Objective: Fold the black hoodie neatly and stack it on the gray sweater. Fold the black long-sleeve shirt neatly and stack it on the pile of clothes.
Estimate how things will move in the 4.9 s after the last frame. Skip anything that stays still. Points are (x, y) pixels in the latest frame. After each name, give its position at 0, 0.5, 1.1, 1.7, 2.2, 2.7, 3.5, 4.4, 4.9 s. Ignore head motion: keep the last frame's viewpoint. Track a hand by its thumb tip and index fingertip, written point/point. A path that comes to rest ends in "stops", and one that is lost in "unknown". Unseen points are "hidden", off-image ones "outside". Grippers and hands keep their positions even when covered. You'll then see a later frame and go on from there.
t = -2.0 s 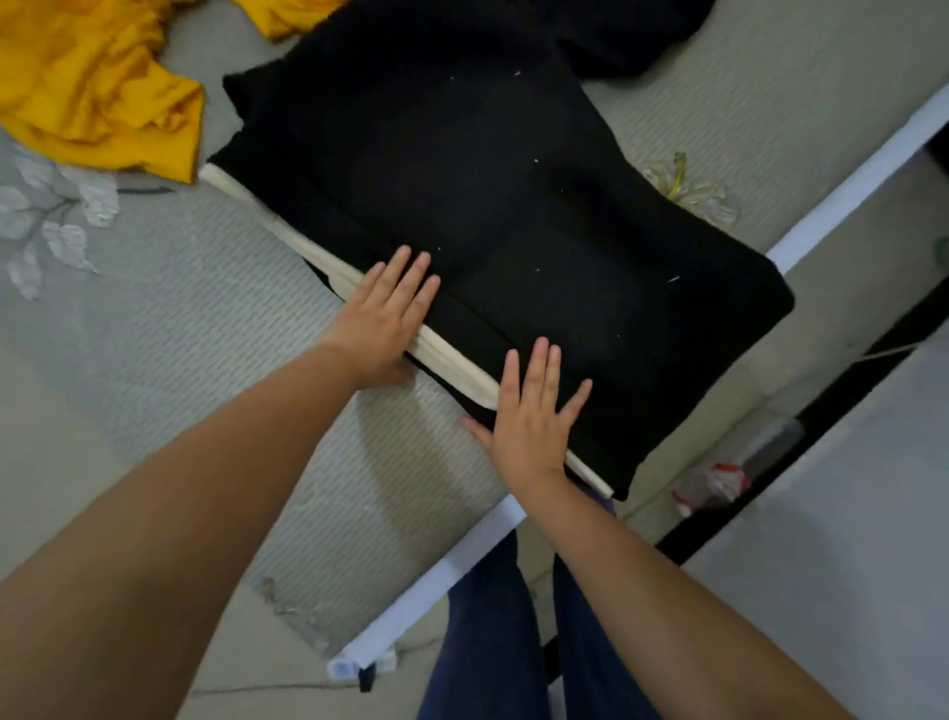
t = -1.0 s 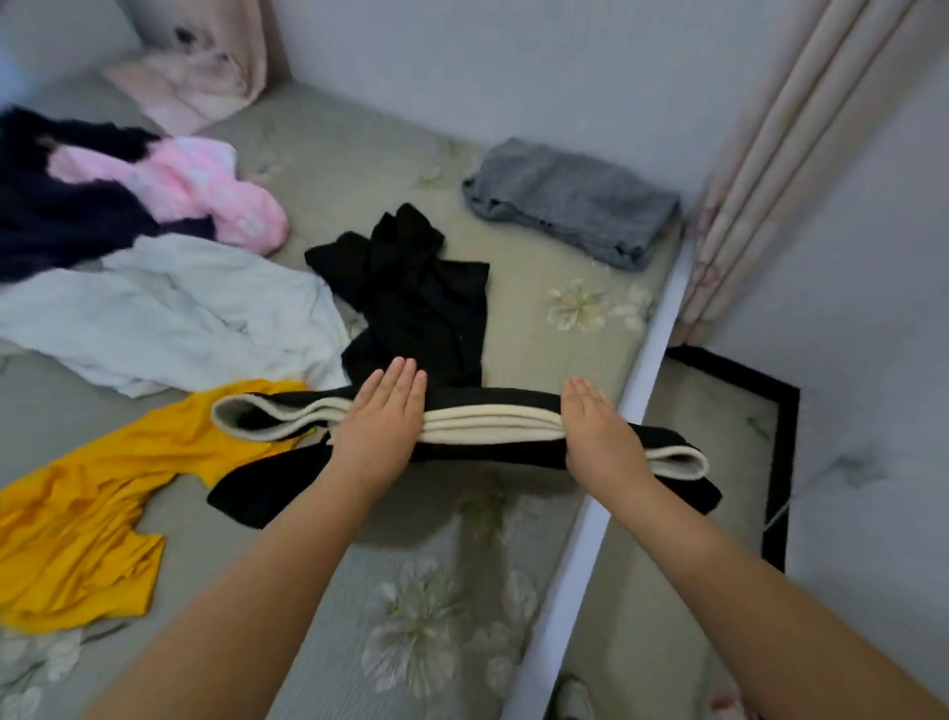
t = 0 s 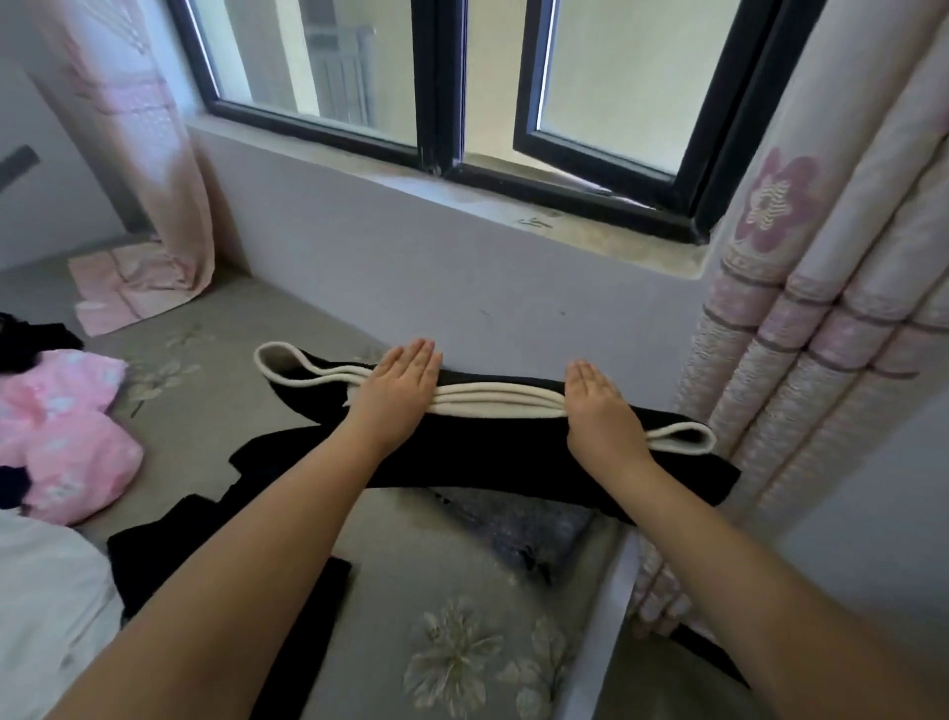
black long-sleeve shirt: (200, 542) (200, 542) (200, 542) (200, 542) (200, 542) (268, 694) (319, 692) (378, 711) (400, 709)
left hand: (407, 394)/(407, 385) (433, 449)/(446, 407) (439, 523)/(437, 510) outside outside outside outside outside (286, 635)/(277, 613)
right hand: (583, 405)/(576, 346) (506, 484)/(516, 442) (489, 523)/(486, 494) outside/(201, 716) outside (399, 693)/(379, 690) (431, 599)/(413, 579) (444, 563)/(447, 558) (446, 569)/(447, 558)

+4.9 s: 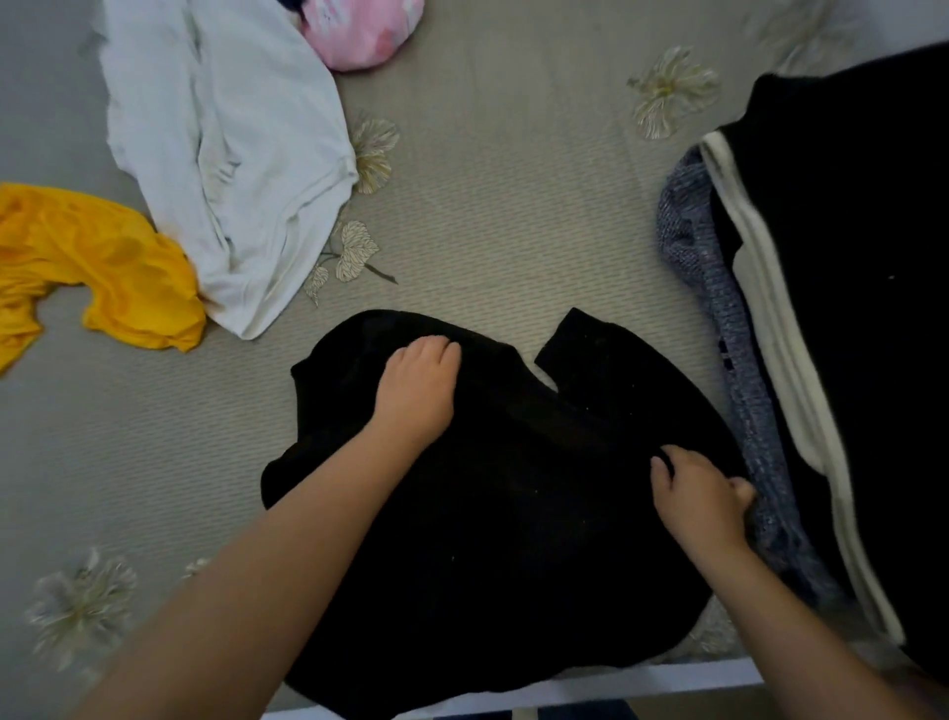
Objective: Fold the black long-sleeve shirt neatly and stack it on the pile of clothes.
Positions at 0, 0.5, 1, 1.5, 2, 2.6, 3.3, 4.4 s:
black long-sleeve shirt: (504, 520) (486, 504) (468, 99) hidden hidden hidden hidden (348, 455)
left hand: (441, 371)/(447, 336) (440, 306)/(431, 316) unknown
right hand: (657, 455)/(668, 436) (671, 420)/(668, 404) unknown

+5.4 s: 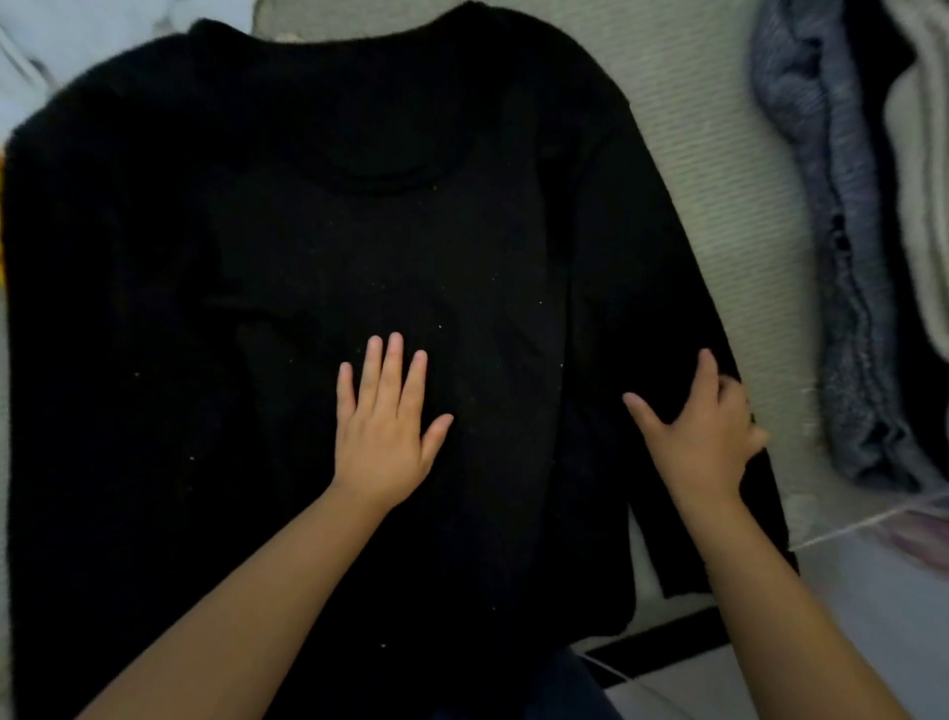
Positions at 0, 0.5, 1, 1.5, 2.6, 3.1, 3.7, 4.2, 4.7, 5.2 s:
black long-sleeve shirt: (371, 327) (371, 327) (384, 362) (412, 383) (419, 425) (375, 411) (320, 397) (449, 387) (454, 375) (453, 378)
left hand: (438, 409)/(405, 352) (443, 418)/(415, 372) (451, 463)/(417, 425) (451, 557)/(415, 510) outside (104, 710)/outside outside (418, 361)/(426, 238) (203, 428)/(157, 382) (137, 435)/(131, 391)
right hand: (639, 396)/(701, 355) (629, 370)/(669, 309) (867, 210)/(879, 208) (584, 588)/(605, 533) (484, 659)/(472, 587) (334, 574)/(313, 509) (159, 484)/(132, 427) (621, 293)/(605, 276) (591, 209)/(599, 219) (612, 264)/(616, 268)

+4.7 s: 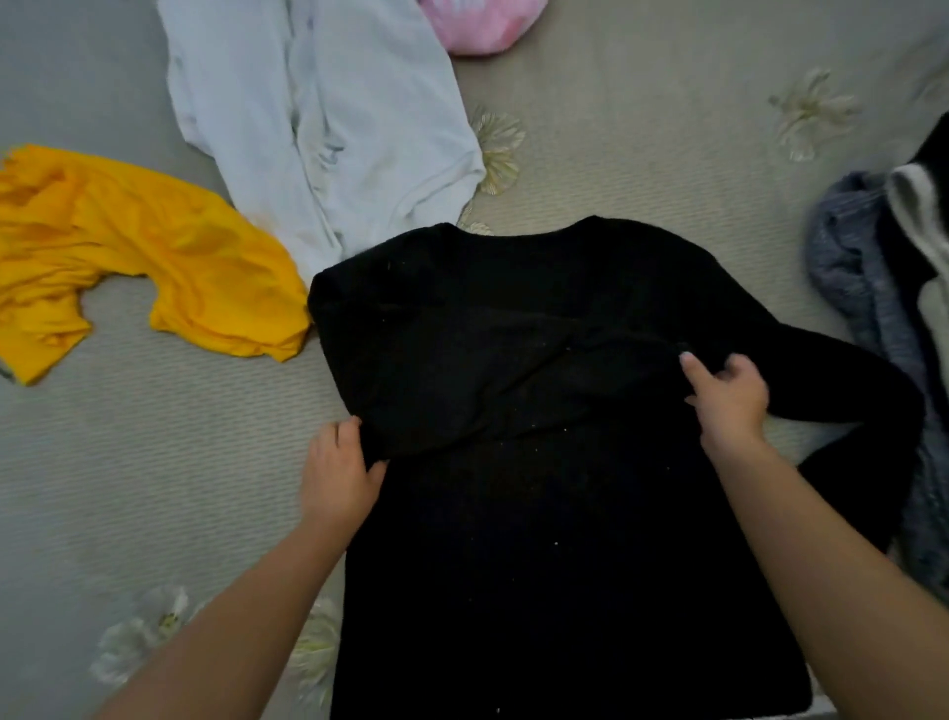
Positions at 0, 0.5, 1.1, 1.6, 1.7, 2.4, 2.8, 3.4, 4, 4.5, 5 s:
black long-sleeve shirt: (549, 468) (544, 471) (551, 467) (549, 463) (546, 471) (546, 471) (546, 471) (500, 458) (524, 487) (529, 479) (528, 457)
left hand: (375, 478)/(351, 439) (328, 476)/(325, 443) (360, 294)/(361, 298) (352, 312)/(343, 281) (407, 373)/(396, 330) (307, 478)/(358, 402) (434, 436)/(439, 379) (541, 491)/(524, 424) (343, 527)/(322, 460) (394, 435)/(380, 382) (345, 366)/(330, 356)
right hand: (683, 355)/(689, 362) (698, 394)/(700, 398) (673, 389)/(664, 383) (665, 328)/(688, 285) (618, 343)/(638, 301) (648, 417)/(628, 373) (700, 454)/(703, 416) (838, 547)/(843, 527) (489, 367)/(467, 356) (628, 442)/(623, 376) (639, 404)/(648, 384)

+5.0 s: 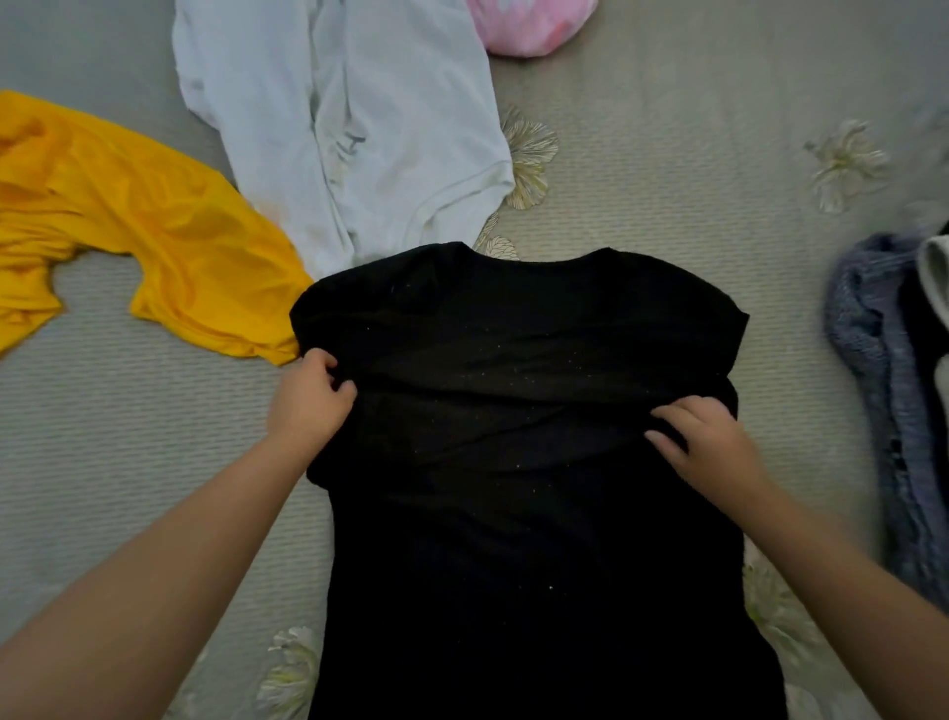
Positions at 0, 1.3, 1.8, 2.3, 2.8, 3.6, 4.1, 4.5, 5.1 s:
black long-sleeve shirt: (526, 482) (537, 472) (528, 485) (528, 485) (528, 485) (514, 499) (507, 504) (504, 483) (540, 593)
left hand: (349, 377)/(332, 363) (349, 344)/(345, 338) (356, 455)/(383, 397) (397, 476)/(385, 428) outside/(466, 686) outside outside/(470, 719) outside outside
right hand: (652, 445)/(663, 426) (688, 309)/(689, 304) (603, 469)/(609, 407) (644, 459)/(628, 405) (745, 689)/(776, 637) (720, 585)/(723, 519) (727, 671)/(688, 662) (696, 638)/(656, 589) outside

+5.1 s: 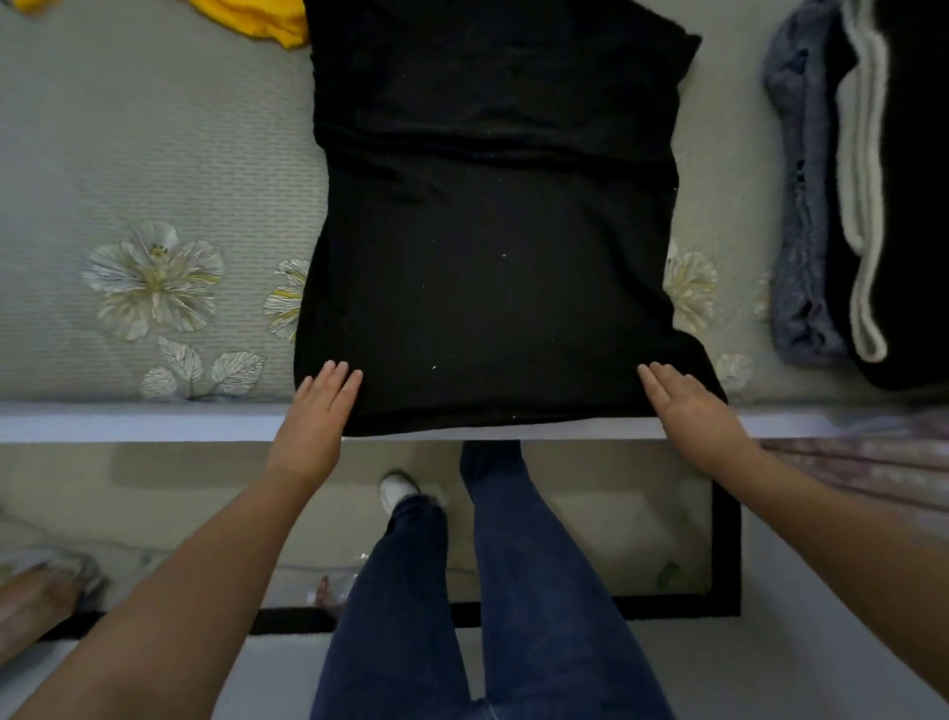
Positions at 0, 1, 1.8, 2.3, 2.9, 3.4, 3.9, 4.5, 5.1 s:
black long-sleeve shirt: (497, 215) (504, 205) (500, 191) (510, 183) (512, 220) (530, 234) (491, 243) (437, 248) (458, 233)
left hand: (319, 416)/(349, 352) (305, 147)/(308, 119) (407, 184)/(386, 165) (351, 199)/(322, 165) (376, 343)/(371, 314) (590, 152)/(639, 109) (505, 139)/(517, 143) (282, 266)/(348, 231) (362, 199)/(401, 189)
right hand: (679, 405)/(648, 349) (741, 191)/(726, 200) (597, 209)/(612, 200) (614, 225)/(651, 205) (673, 234)/(680, 214) (665, 229)/(667, 224) (550, 298)/(560, 268) (340, 380)/(397, 319) (457, 312)/(472, 285)

